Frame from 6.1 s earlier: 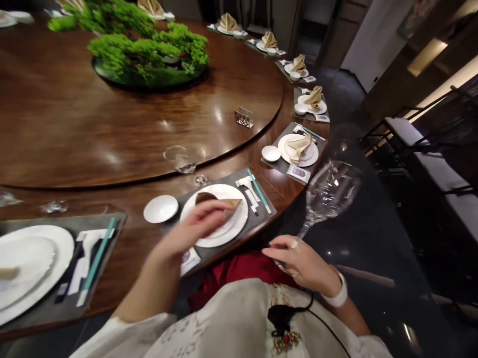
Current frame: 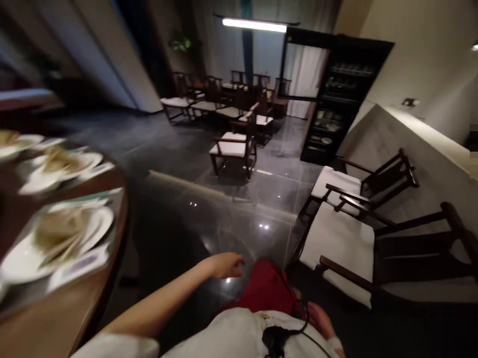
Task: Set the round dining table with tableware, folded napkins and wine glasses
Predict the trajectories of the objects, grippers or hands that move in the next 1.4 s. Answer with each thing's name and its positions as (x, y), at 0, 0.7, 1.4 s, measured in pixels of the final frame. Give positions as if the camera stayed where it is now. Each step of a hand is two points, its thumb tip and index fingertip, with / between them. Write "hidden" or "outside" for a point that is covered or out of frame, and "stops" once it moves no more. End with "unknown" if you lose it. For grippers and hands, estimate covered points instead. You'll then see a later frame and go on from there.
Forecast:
left hand: (242, 273)/(245, 265) (280, 135)/(276, 143) (338, 90)/(335, 94)
right hand: (304, 296)/(310, 305) (320, 166)/(319, 167) (351, 116)/(349, 119)

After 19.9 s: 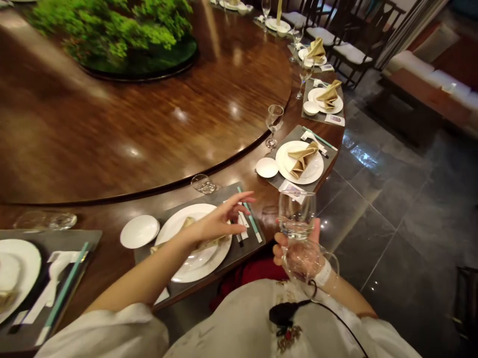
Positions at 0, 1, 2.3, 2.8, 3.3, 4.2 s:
clear glass tumbler: (297, 213) (295, 122) (281, 125) (281, 125) (281, 125) hidden
clear glass tumbler: (310, 266) (386, 144) (304, 73) (295, 89) (311, 70) hidden
left hand: (242, 229)/(249, 195) (301, 130)/(288, 125) unknown
right hand: (317, 219)/(280, 228) (397, 133)/(375, 144) (306, 74)/(306, 70) (299, 89)/(295, 83) (324, 58)/(322, 60) (262, 329)/(262, 328)

